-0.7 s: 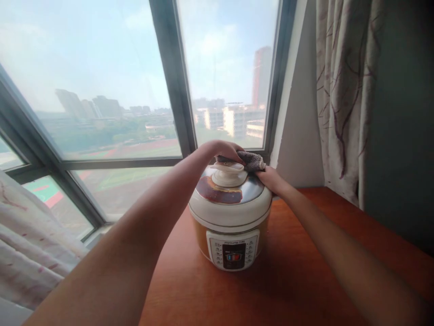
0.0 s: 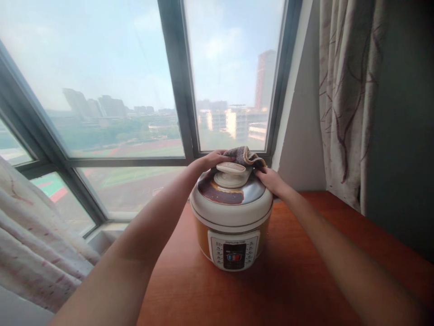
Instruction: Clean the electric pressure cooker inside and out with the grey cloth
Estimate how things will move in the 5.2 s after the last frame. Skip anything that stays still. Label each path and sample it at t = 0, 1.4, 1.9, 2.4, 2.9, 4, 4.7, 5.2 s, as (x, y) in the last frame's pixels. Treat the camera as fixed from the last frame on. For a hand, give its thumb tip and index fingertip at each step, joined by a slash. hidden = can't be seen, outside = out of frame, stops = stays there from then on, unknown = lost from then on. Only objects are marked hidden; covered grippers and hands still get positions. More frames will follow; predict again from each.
grey cloth: (241, 156) (256, 200) (266, 177) (261, 189) (278, 227) (275, 221) (279, 197) (282, 206)
left hand: (237, 161)/(237, 160) (263, 240)/(272, 213) (289, 202)/(282, 189) (223, 185)/(228, 177) (192, 183)/(197, 179) (192, 189)/(199, 180) stops
right hand: (254, 171)/(252, 172) (255, 170)/(250, 173) (288, 166)/(283, 162) (258, 201)/(254, 181) (256, 249)/(277, 226) (272, 226)/(273, 211) (270, 171)/(270, 177) (284, 190)/(274, 190)

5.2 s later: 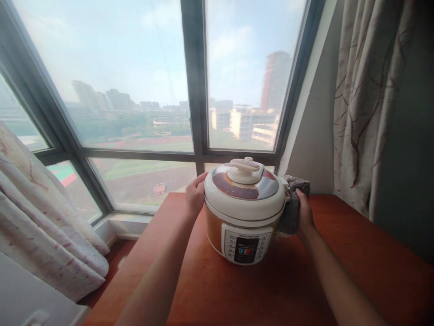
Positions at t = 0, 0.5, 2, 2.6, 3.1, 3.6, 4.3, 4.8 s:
grey cloth: (292, 205) (281, 229) (279, 237) (278, 207) (280, 232) (280, 232) (283, 220) (283, 221)
right hand: (296, 189)/(285, 189) (282, 202)/(274, 208) (278, 235)/(279, 225) (268, 226)/(277, 202) (280, 232)/(280, 221) (282, 223)/(276, 220) (274, 182)/(270, 185) unknown

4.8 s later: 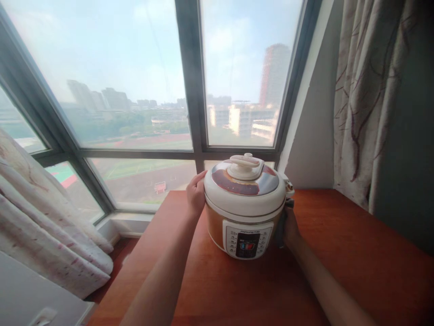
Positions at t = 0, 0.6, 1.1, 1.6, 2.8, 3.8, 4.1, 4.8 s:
grey cloth: (284, 216) (284, 218) (264, 233) (262, 205) (247, 255) (253, 225) (252, 224) (249, 216)
left hand: (203, 182)/(209, 173) (203, 181)/(210, 171) (205, 176)/(212, 168) (205, 175)/(212, 168) (204, 176)/(211, 168) (221, 182)/(220, 189) (222, 183)/(221, 183) (229, 175)/(221, 177)

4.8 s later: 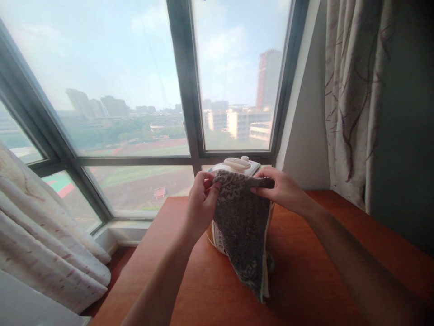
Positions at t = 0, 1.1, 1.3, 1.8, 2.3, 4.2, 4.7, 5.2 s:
grey cloth: (243, 222) (231, 215) (233, 220) (230, 233) (203, 258) (215, 228) (205, 218) (195, 209)
left hand: (222, 182)/(215, 183) (211, 208)/(207, 206) (220, 221)/(215, 220) (221, 228)/(226, 225) (163, 234)/(163, 224) (239, 243)/(206, 220) unknown
right hand: (252, 189)/(254, 185) (248, 172)/(250, 159) (249, 177)/(254, 159) (253, 243)/(240, 237) (218, 224)/(216, 223) (229, 166)/(230, 159) stops

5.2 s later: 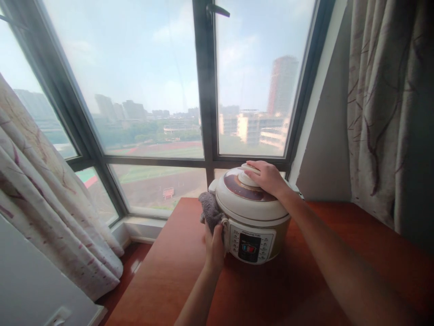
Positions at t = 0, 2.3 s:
grey cloth: (211, 211) (217, 181)
left hand: (219, 221)/(219, 215) (214, 169)/(216, 166)

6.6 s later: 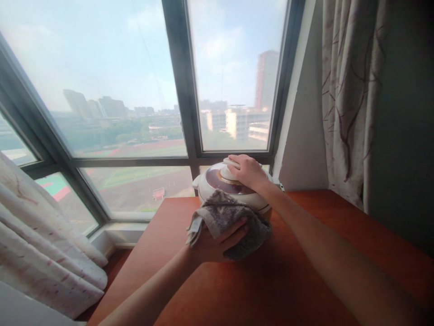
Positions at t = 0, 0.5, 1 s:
grey cloth: (229, 223) (210, 178) hidden
left hand: (236, 249)/(236, 222) (215, 170)/(219, 168) unknown

